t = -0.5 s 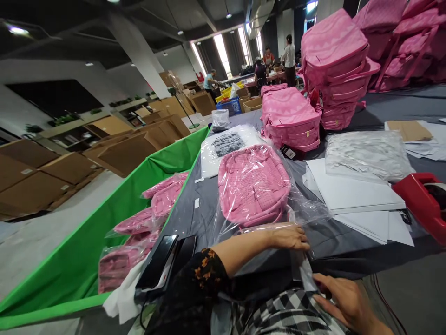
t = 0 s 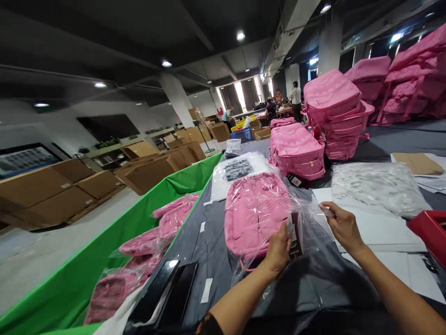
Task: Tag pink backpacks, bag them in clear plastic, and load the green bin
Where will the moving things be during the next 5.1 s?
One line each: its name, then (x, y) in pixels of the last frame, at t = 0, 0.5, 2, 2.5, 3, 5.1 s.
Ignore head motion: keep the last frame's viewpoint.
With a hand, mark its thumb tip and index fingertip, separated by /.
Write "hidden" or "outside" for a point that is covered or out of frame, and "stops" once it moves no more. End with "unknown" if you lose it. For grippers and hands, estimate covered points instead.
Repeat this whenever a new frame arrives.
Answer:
clear plastic bag: (268, 231) (268, 227) (267, 248) (276, 241) (272, 244) (266, 226)
left hand: (294, 236)/(295, 227) (312, 207)/(308, 197) outside/(199, 334) (209, 295)/(210, 315) (207, 329)/(218, 316) (251, 253)/(246, 264)
right hand: (321, 207)/(316, 208) (326, 249)/(321, 238) (367, 283)/(368, 281) unknown

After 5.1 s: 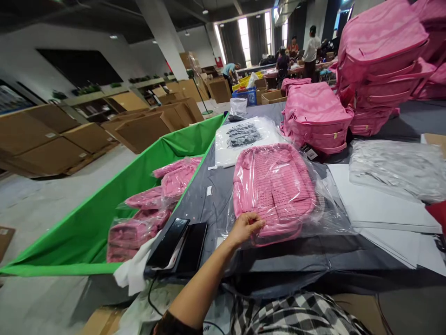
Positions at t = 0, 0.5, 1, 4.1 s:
pink backpack with mesh back: (273, 191) (275, 192) (267, 192) (282, 185)
clear plastic bag: (280, 195) (281, 196) (267, 197) (290, 188)
left hand: (268, 221)/(260, 228) (269, 222)/(260, 228) (269, 223)/(259, 231) (251, 221)/(249, 225)

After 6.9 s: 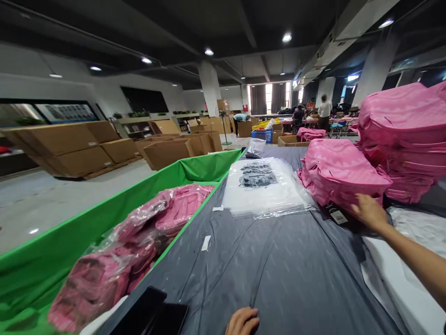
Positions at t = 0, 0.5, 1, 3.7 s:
pink patterned backpack: (341, 169) (347, 164) (301, 325) (312, 327)
right hand: (350, 203)/(347, 205) (354, 136)/(362, 142) outside unknown

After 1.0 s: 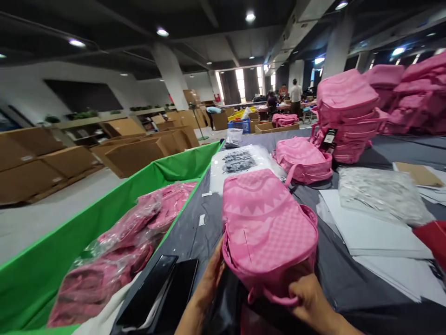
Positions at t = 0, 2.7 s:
pink patterned backpack: (268, 233) (277, 236)
left hand: (220, 246)/(227, 232) (267, 196)/(262, 203)
right hand: (283, 298)/(295, 304) outside/(290, 318)

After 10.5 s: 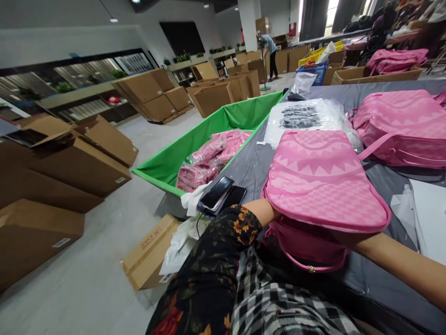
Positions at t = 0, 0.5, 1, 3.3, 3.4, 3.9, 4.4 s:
pink patterned backpack: hidden hidden (320, 192) (327, 196) (327, 201) (334, 209) (336, 200)

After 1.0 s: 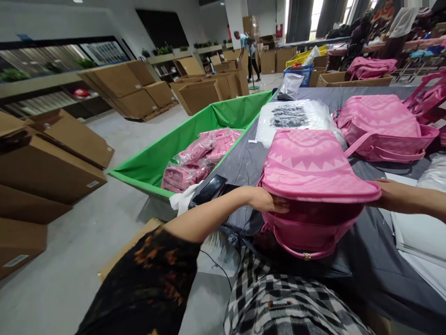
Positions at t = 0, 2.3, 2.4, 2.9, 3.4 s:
pink patterned backpack: (311, 186) (318, 190) (318, 194) (324, 202) (325, 193)
left hand: (282, 187)/(282, 189) (335, 255)/(327, 245) (326, 244)/(321, 235) (319, 246)/(319, 238) (297, 205)/(287, 199)

